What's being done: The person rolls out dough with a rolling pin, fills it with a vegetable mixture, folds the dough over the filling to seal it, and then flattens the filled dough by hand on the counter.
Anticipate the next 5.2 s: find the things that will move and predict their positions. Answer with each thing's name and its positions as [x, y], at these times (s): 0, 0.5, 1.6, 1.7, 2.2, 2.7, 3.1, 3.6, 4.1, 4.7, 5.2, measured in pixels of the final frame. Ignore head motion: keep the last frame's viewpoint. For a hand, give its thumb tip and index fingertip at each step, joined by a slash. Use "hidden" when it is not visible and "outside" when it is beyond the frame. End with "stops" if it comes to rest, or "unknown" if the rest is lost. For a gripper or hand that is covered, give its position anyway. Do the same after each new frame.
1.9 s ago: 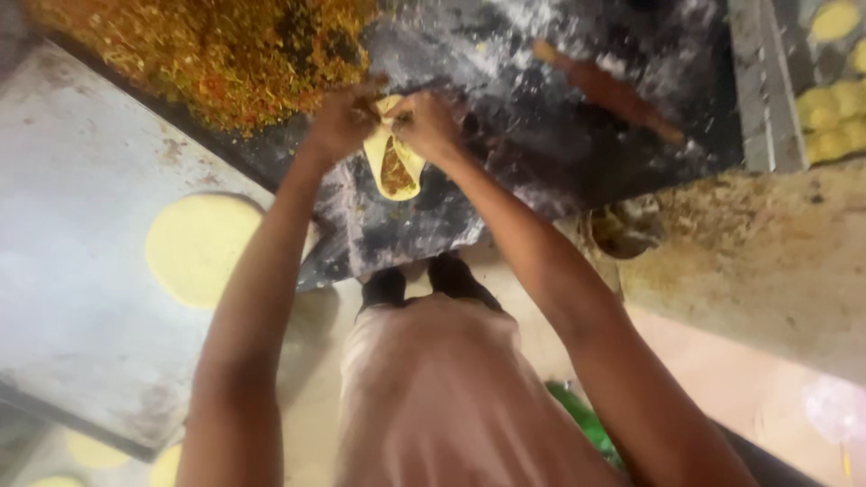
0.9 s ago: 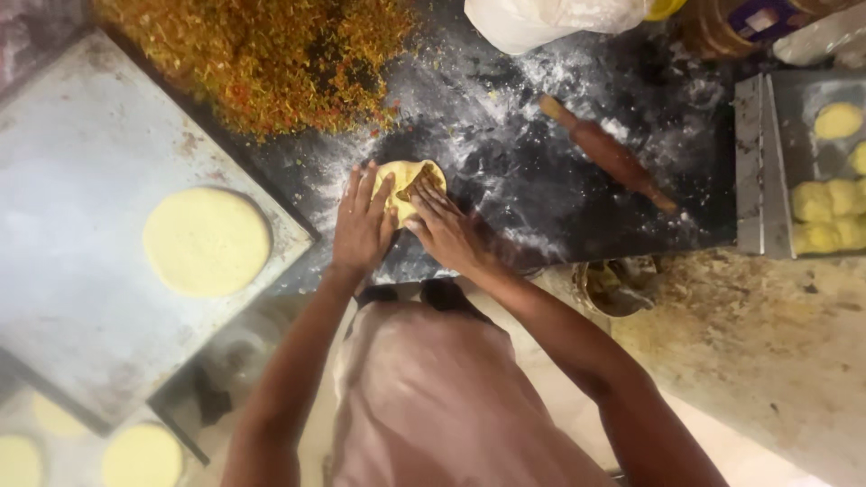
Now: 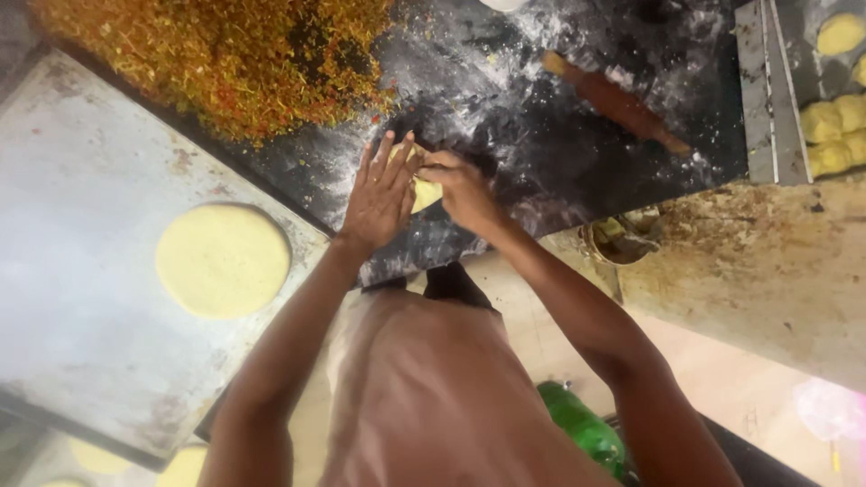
stuffed yellow dough round: [413, 179] [423, 178] [427, 176] [428, 173] [432, 178] [437, 173] [430, 169] [429, 166] [416, 167] [237, 237] [348, 348]
left hand: [410, 187]/[416, 151] [423, 186]/[431, 147] [427, 182]/[437, 158] [431, 178]/[440, 156] [436, 178]/[444, 141] [424, 187]/[420, 147] [401, 186]/[387, 125] [402, 170]/[385, 116] [371, 171]/[359, 152] [197, 256]/[214, 202] [333, 372]/[306, 348]
right hand: [445, 177]/[418, 165] [448, 172]/[446, 160] [442, 184]/[441, 168] [446, 182]/[443, 167] [438, 176]/[435, 167] [439, 173]/[437, 159] [431, 168]/[430, 161] [424, 155]/[424, 144] [433, 137]/[427, 141] [415, 249]/[375, 228] [501, 215]/[455, 222]

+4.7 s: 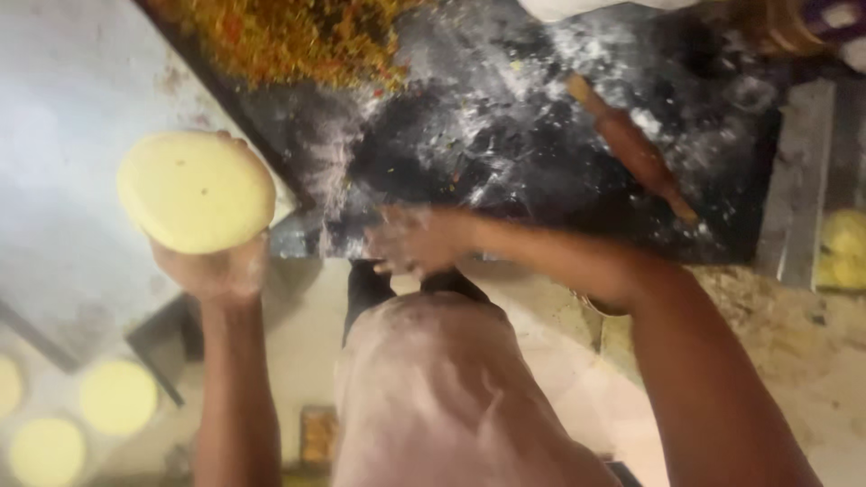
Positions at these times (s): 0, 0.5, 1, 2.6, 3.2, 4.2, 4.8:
stuffed yellow dough round: [196, 192] [286, 329] [317, 320] [290, 293] [358, 169] [395, 152] [391, 148]
left hand: [146, 202]/[180, 149] [260, 353]/[246, 317] [305, 337]/[279, 311] [229, 303]/[261, 249] [304, 137]/[364, 138] [279, 161]/[326, 138] [319, 195]/[354, 164]
right hand: [388, 245]/[353, 213] [484, 236]/[435, 230] [326, 113]/[292, 73] unknown

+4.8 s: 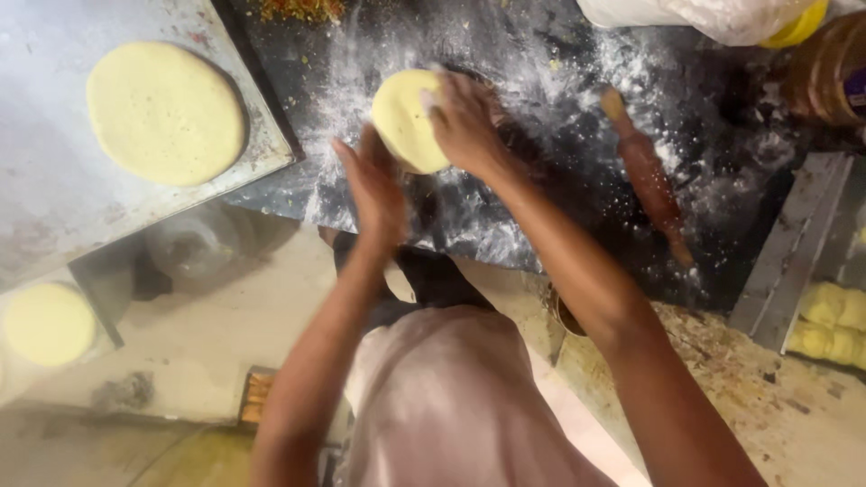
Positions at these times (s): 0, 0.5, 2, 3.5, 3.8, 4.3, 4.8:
stuffed yellow dough round: [417, 120] [430, 135] [413, 137] [415, 101] [410, 117] [421, 108] [401, 116]
left hand: [328, 150]/[371, 127] [329, 151]/[372, 130] [287, 102]/[353, 100] [308, 160]/[360, 136] [276, 123]/[342, 106] [311, 147]/[363, 135] [388, 208]/[385, 150]
right hand: [432, 98]/[436, 62] [445, 77]/[458, 46] [467, 104]/[491, 67] [399, 36]/outside outside [358, 58]/outside outside

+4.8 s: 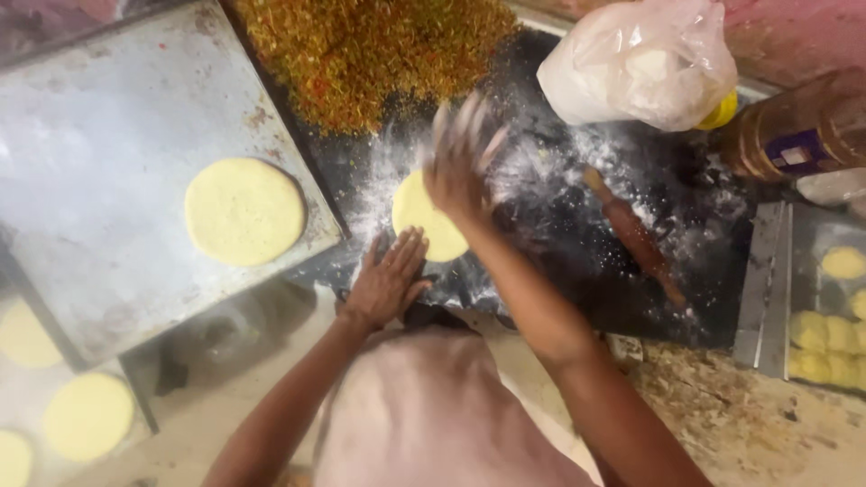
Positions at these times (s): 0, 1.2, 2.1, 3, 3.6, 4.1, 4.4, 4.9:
stuffed yellow dough round: [437, 212] [446, 227] [458, 217] [457, 213] [465, 206] [464, 213] [464, 213] [461, 221]
left hand: [430, 283]/[425, 238] [380, 248]/[401, 242] [464, 279]/[447, 243] [460, 280]/[449, 244] [469, 274]/[458, 239] [471, 284]/[460, 249] [472, 286]/[459, 251] [411, 300]/[379, 290]
right hand: [429, 139]/[450, 98] [432, 183]/[458, 149] [406, 174]/[412, 133] [429, 154]/[446, 110] [447, 177]/[460, 134] [429, 135]/[446, 92] [411, 179]/[421, 130] [476, 192]/[479, 181]

